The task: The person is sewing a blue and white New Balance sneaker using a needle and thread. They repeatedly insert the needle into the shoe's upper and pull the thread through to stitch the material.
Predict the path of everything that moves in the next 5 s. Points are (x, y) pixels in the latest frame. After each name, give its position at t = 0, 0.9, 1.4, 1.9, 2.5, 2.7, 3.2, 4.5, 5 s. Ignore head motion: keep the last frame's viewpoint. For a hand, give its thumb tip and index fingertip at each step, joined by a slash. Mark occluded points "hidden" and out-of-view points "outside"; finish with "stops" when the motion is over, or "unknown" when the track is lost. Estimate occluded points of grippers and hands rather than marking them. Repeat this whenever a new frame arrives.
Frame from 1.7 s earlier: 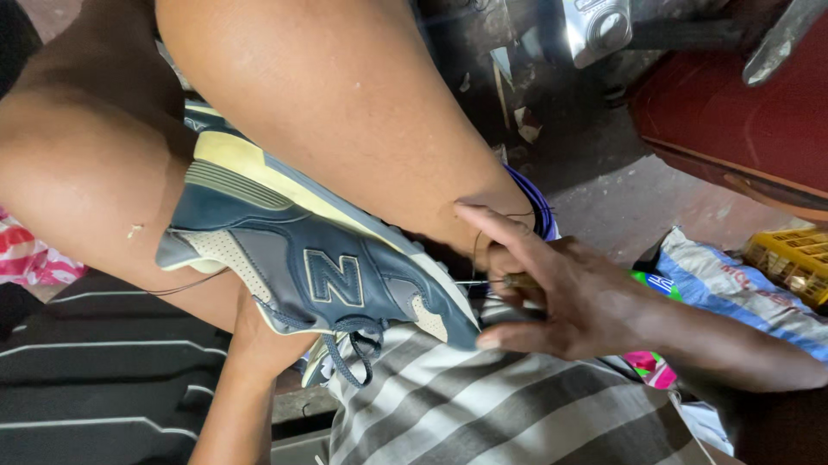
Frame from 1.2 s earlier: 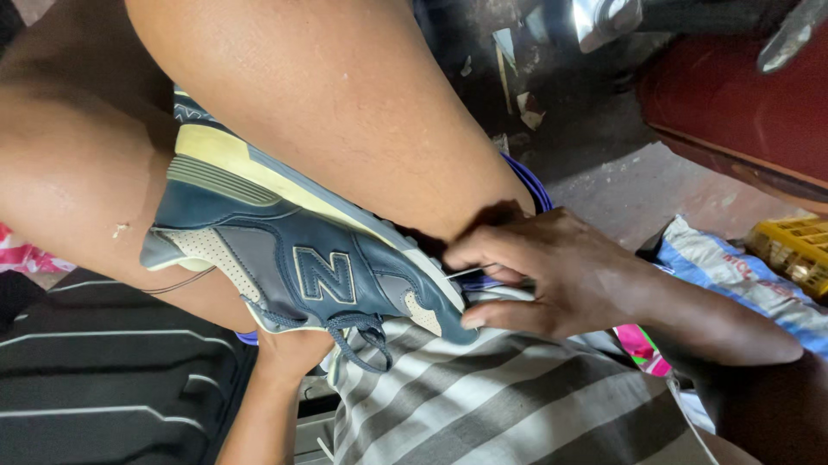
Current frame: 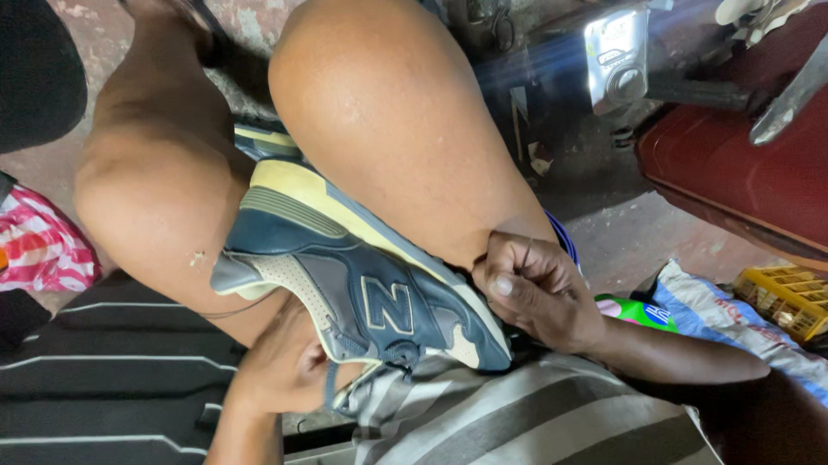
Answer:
blue New Balance sneaker: (362, 278) (348, 287) (352, 270) (340, 265) (341, 261) (346, 265) (357, 268) (366, 264) (327, 234)
stitching awl needle: hidden (536, 229) (405, 396) (412, 397) (438, 376) (444, 362) (457, 332) hidden hidden
black sewing thread: (239, 310) (206, 307) (220, 319) stops
left hand: (371, 370)/(372, 312) (405, 379)/(362, 314) (406, 387)/(362, 318) (401, 396)/(352, 314) (413, 391)/(367, 293) (426, 381)/(404, 336) (446, 363)/(430, 324) (467, 338)/(430, 311) (459, 338)/(417, 296)
right hand: (501, 283)/(509, 298) (545, 246)/(523, 221) (466, 393)/(430, 386) (478, 399)/(429, 385) (521, 384)/(454, 363) (513, 369)/(463, 353) (511, 332)/(469, 324) (516, 306)/(481, 278) unknown

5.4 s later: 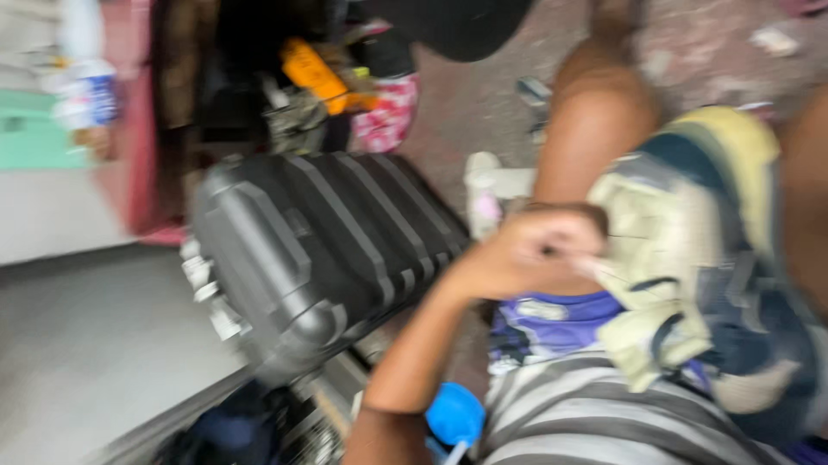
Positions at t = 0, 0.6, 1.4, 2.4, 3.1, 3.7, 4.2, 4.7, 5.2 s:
blue New Balance sneaker: (702, 252) (720, 269) (677, 273) (623, 270) (628, 268) (609, 266) (723, 275) (758, 276) (818, 284)
stitching awl needle: hidden outside hidden (807, 405) (800, 419) outside outside outside outside
black sewing thread: (572, 230) (580, 229) (573, 241) (538, 238) (542, 236) (576, 246) (823, 442) (647, 260) outside
left hand: (598, 263)/(601, 253) (691, 305)/(700, 280) (681, 340)/(694, 318) (660, 321)/(671, 312) (658, 316)/(674, 303) (590, 337)/(609, 312) (660, 304)/(654, 284) outside outside

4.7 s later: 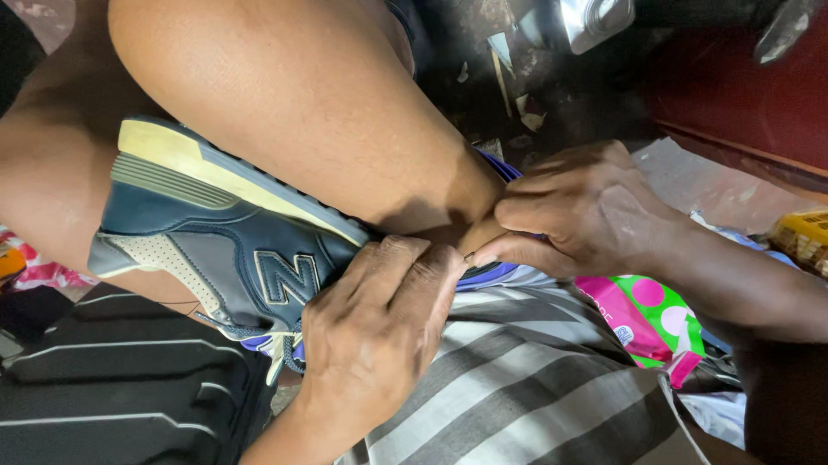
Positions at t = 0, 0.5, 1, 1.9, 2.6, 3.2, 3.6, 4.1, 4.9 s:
blue New Balance sneaker: (246, 245) (237, 246) (234, 247) (233, 247) (239, 235) (239, 255) (234, 254) (235, 254) (281, 241)
stitching awl needle: (471, 256) (460, 246) (457, 252) (457, 247) (422, 314) (500, 283) (474, 293) (446, 304) (464, 261)
black sewing thread: (181, 304) (441, 261) (178, 308) (183, 307) (388, 330) (437, 292) (446, 232) (463, 227) (221, 294)
left hand: (448, 278)/(444, 253) (441, 291)/(431, 250) (451, 260)/(438, 248) (446, 269)/(438, 258) (350, 341)/(341, 310) (436, 328)/(428, 256) (449, 333)/(397, 207) (448, 317)/(411, 206) (194, 288)/(191, 304)
right hand: (485, 261)/(502, 232) (478, 259)/(504, 224) (480, 260)/(504, 226) (480, 261)/(512, 224) (426, 301)/(409, 278) (484, 321)/(476, 315) (482, 168)/(506, 179) (473, 287)/(450, 256) (426, 312)/(414, 229)

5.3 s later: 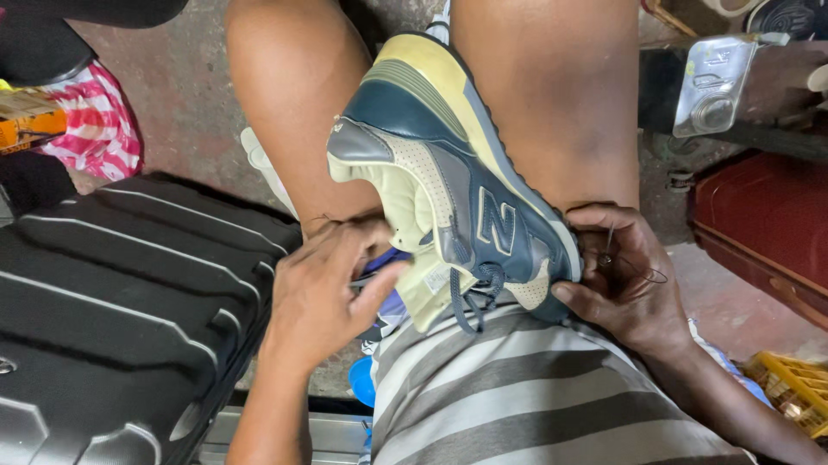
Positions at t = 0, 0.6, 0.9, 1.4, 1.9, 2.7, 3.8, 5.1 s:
blue New Balance sneaker: (459, 187) (434, 189) (424, 194) (407, 220) (379, 233) (373, 229) (400, 220) (421, 205)
stitching awl needle: (604, 258) (581, 269) (572, 273) (579, 300) (614, 282) (689, 242) (621, 245) (485, 315)
black sewing thread: (356, 220) (582, 263) (295, 198) (587, 235) (564, 271) (603, 277) hidden (330, 198)
left hand: (398, 262)/(376, 242) (396, 259)/(358, 246) (213, 167)/(182, 201) (407, 288)/(404, 247) (389, 303)/(390, 270) (376, 312)/(384, 301) (485, 348)/(481, 319) (416, 327)/(431, 243)
right hand: (552, 288)/(575, 216) (525, 298)/(543, 224) (523, 303)/(533, 227) (527, 335)/(533, 249) (578, 361)/(573, 248) (667, 262)/(652, 288) (606, 264)/(599, 290) (536, 334)/(507, 304)

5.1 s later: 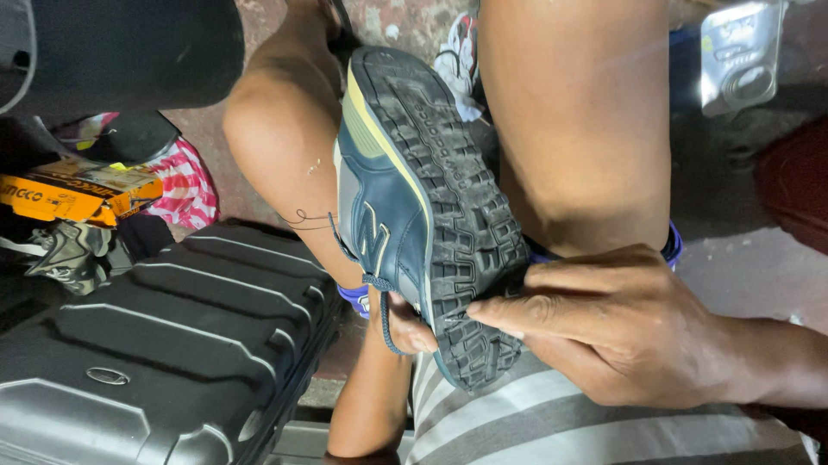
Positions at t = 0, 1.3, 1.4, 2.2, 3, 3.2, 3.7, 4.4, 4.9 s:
blue New Balance sneaker: (427, 220) (442, 215) (439, 215) (438, 216) (430, 214) (434, 213) (424, 213) (400, 212) (449, 207)
stitching awl needle: (463, 314) (535, 305) (536, 300) (552, 282) (548, 295) (562, 294) (561, 284) (553, 288) hidden
left hand: (431, 335)/(443, 254) (518, 334)/(501, 286) (522, 330)/(500, 282) (538, 310)/(496, 277) (527, 313)/(509, 300) (534, 321)/(505, 280) (526, 308)/(493, 266) (511, 307)/(485, 277) (507, 316)/(488, 279)
right hand: (519, 331)/(480, 302) (594, 319)/(557, 301) (590, 314)/(554, 297) (606, 304)/(572, 273) (578, 296)/(567, 284) (584, 295)/(584, 287) (579, 288)/(578, 283) (578, 285)/(569, 282) (591, 259)/(577, 257)

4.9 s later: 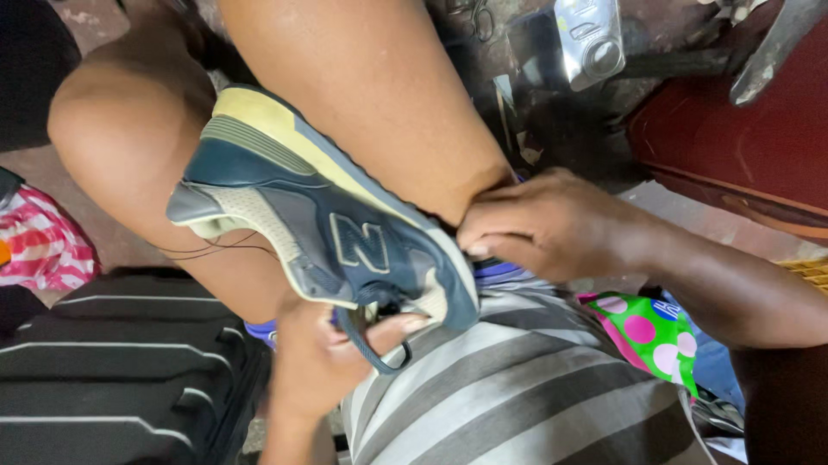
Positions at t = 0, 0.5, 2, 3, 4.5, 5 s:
blue New Balance sneaker: (330, 220) (376, 210) (326, 247) (326, 245) (318, 209) (320, 212)
stitching awl needle: hidden hidden hidden (475, 255) (504, 258) (485, 242)
black sewing thread: (207, 248) (264, 265) (223, 279) (224, 265) (241, 250) (478, 242)
left hand: (411, 320)/(386, 287) (191, 278)/(202, 266) (365, 308)/(361, 284) (369, 310)/(374, 271) (494, 270)/(492, 243) (481, 266)/(478, 253)
right hand: (481, 245)/(470, 246) (522, 235)/(503, 232) (503, 271)/(475, 252) (479, 273)/(510, 245) (515, 270)/(542, 236) (504, 262)/(529, 228)

